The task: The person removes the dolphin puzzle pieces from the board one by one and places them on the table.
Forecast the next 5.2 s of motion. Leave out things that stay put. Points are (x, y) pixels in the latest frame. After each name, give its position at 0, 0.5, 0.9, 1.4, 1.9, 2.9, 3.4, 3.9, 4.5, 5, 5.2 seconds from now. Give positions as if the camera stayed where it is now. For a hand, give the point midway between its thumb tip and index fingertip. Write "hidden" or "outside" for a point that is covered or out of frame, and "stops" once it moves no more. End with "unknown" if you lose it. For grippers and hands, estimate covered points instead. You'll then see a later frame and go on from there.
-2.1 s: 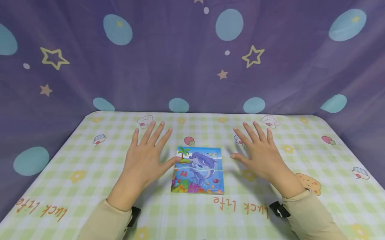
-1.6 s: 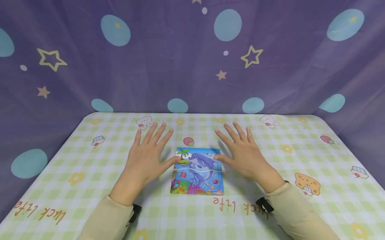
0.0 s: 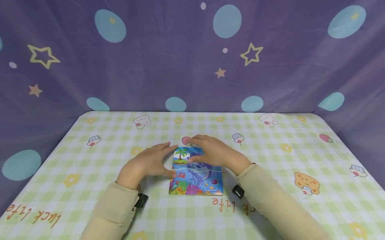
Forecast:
palm tree puzzle piece: (182, 154) (182, 154) (182, 154) (182, 155) (182, 155) (182, 155) (183, 154) (186, 153) (197, 149) (209, 145) (213, 141)
right hand: (182, 152) (181, 157) (180, 158) (180, 157) (180, 157) (179, 157) (181, 153) (183, 153) (195, 148) (207, 144) (211, 141)

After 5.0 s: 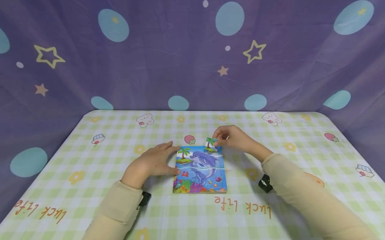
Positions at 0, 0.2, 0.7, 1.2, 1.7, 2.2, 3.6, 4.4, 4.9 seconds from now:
palm tree puzzle piece: (211, 143) (215, 140) (226, 135) stops
right hand: (209, 142) (214, 139) (223, 133) (226, 130) (226, 130) (225, 131) (210, 137) (194, 149) (191, 154)

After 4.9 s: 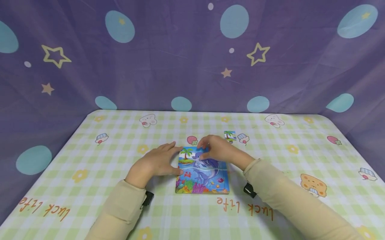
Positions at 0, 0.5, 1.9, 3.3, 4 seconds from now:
dolphin head puzzle piece: (202, 153) (202, 153) (201, 153) (212, 144) (231, 137)
right hand: (194, 154) (190, 158) (193, 157) (205, 143) (225, 137)

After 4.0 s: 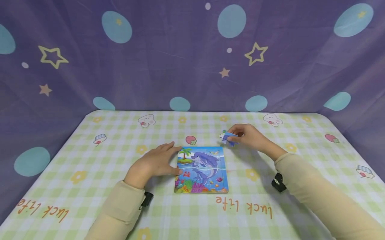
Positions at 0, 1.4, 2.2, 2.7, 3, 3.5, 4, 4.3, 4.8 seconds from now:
dolphin head puzzle piece: (229, 137) (245, 133) stops
right hand: (223, 137) (240, 131) (239, 131) (239, 131) (240, 131) (232, 133) (227, 135) (221, 140) (213, 145)

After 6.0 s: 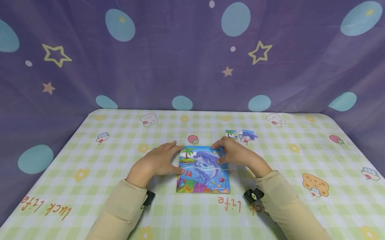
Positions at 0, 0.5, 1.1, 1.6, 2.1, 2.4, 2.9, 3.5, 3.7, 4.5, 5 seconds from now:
sky and dolphin back puzzle piece: (217, 153) (217, 153) (215, 153) (216, 149) (226, 141) (234, 136) (246, 135) (257, 134) (260, 132) (265, 136) (264, 136)
right hand: (210, 156) (210, 155) (210, 151) (214, 148) (223, 139) (230, 134) (243, 131) (255, 129) (259, 128) (266, 134) (264, 131)

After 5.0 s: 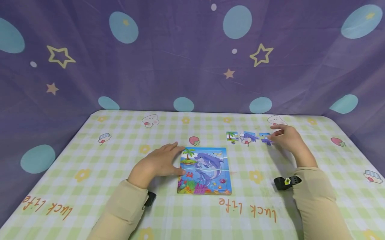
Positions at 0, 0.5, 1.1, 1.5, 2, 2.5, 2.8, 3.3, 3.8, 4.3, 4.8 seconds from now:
right hand: (265, 132) (251, 130) (226, 135) (211, 144) (199, 154) (192, 157) (188, 160) (186, 166) (186, 167) (186, 166) (187, 163)

